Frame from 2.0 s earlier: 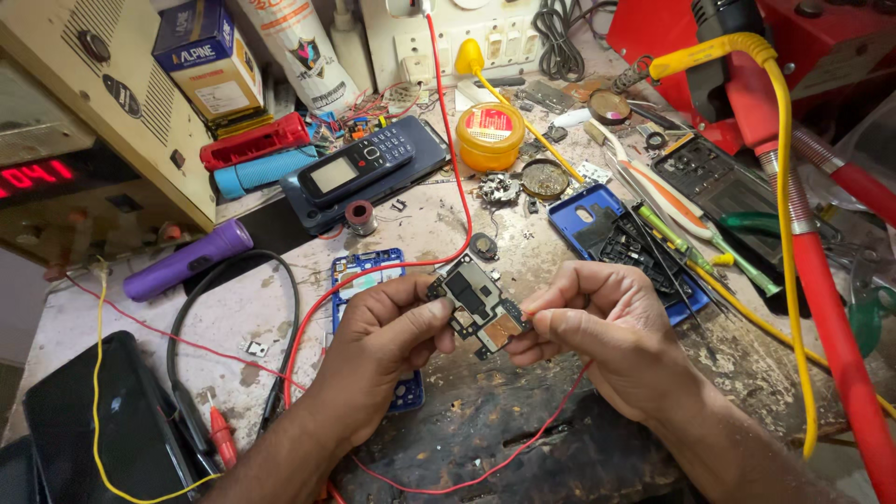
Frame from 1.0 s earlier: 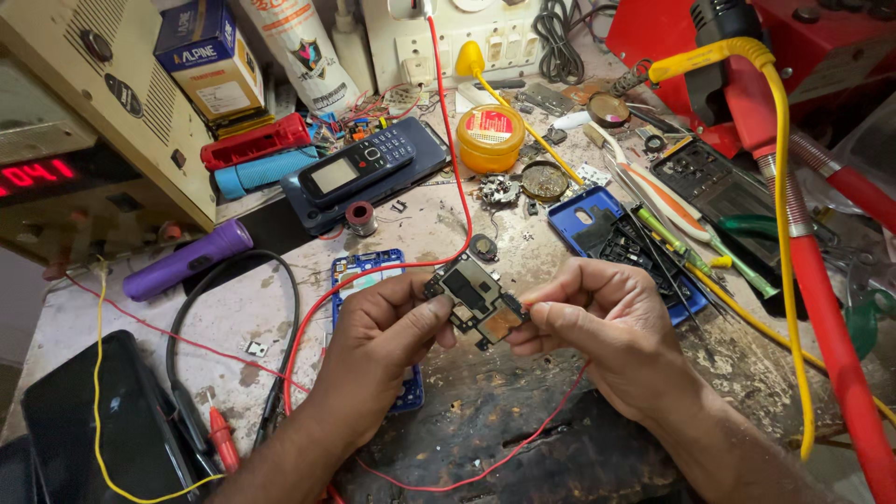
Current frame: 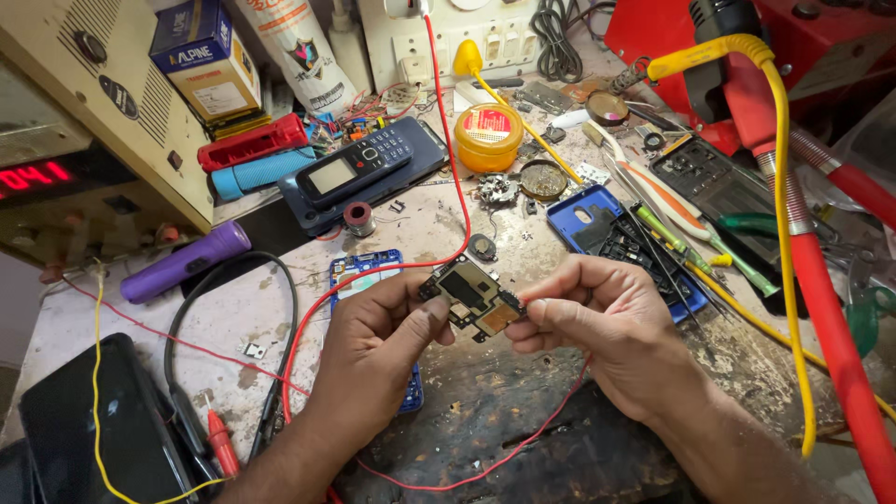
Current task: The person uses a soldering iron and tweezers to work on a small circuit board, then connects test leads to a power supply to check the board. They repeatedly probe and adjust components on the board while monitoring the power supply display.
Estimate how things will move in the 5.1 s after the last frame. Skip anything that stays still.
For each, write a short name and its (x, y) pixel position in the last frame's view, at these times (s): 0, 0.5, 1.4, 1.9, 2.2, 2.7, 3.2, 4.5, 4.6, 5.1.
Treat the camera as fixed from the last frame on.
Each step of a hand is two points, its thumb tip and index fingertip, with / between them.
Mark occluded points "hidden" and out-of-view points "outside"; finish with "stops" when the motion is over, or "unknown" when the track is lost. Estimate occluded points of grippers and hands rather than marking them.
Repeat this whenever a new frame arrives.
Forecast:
right hand: (542, 305)/(531, 300) (540, 299)/(526, 296) (540, 302)/(526, 302) (541, 302)/(527, 301) (536, 306)/(522, 297) (538, 298)/(518, 288) (530, 298)/(521, 296) (506, 325)/(496, 284) (510, 326)/(497, 286) (659, 287)/(679, 251)

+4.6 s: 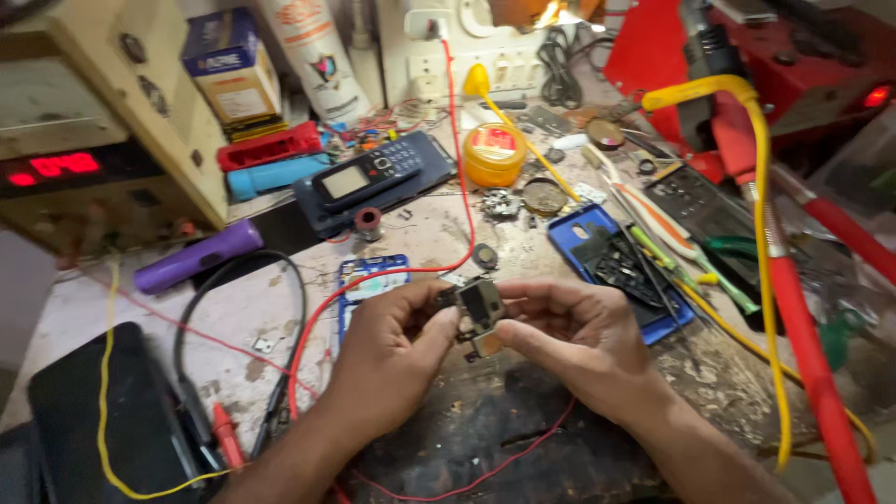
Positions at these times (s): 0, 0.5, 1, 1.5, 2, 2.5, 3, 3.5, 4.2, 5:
metal tweezers: (650, 272) (650, 272) (650, 272) (561, 221) (520, 222) stops
thin red test lead wire: (462, 489) (478, 489) (496, 486) (552, 450) (571, 436) (579, 424) (578, 376) (582, 383) (581, 417) (582, 390)
left hand: (454, 314)/(467, 310) (455, 314)/(463, 317) (446, 309)/(454, 312) (449, 315)/(455, 314) (454, 323)/(458, 336) (454, 321)/(460, 329) stops
right hand: (515, 331)/(503, 293) (655, 299)/(674, 267) (666, 290)/(691, 241) (535, 239)/(527, 225) (519, 242)/(508, 226) (516, 239)/(514, 225) (515, 235)/(513, 227) (514, 237)/(513, 229) stops

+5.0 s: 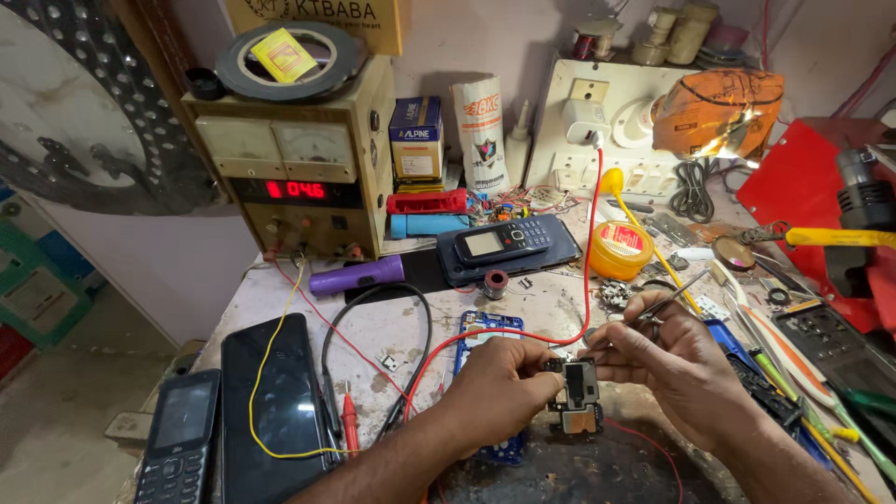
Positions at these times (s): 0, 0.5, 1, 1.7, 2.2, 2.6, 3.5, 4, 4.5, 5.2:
metal tweezers: (650, 311) (651, 310) (650, 311) (650, 309) (649, 308) (646, 310) (644, 307) (637, 300) (604, 302) (603, 301)
thin red test lead wire: (679, 490) outside outside (681, 486) outside outside (680, 492) outside outside outside
right hand: (625, 328)/(626, 316) (621, 329)/(626, 316) (621, 329)/(627, 317) (620, 329)/(626, 316) (619, 329)/(626, 318) (620, 329)/(624, 318) (617, 328)/(620, 318) (623, 313)/(611, 306) (596, 315)/(588, 313) (592, 319)/(585, 313)

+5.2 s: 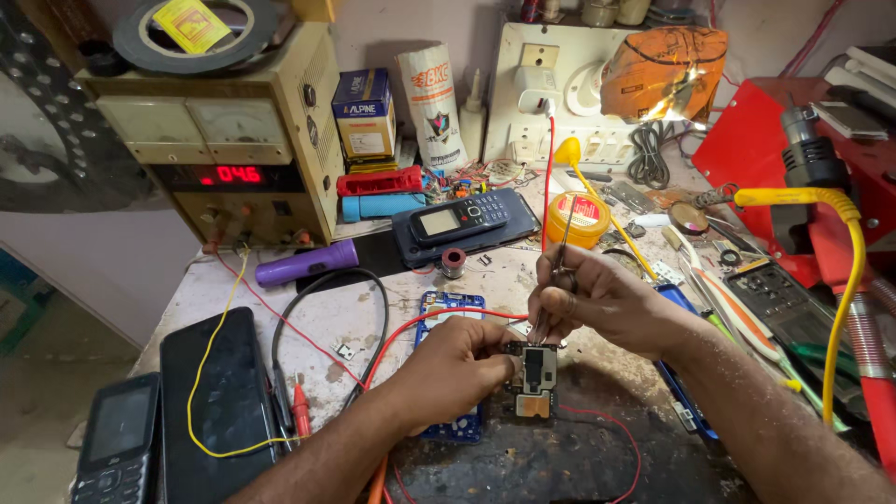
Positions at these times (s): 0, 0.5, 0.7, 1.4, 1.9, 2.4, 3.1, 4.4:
thin red test lead wire: (633, 487) (636, 473) (638, 470) (632, 483) (636, 479) (636, 473) (635, 480) (638, 467)

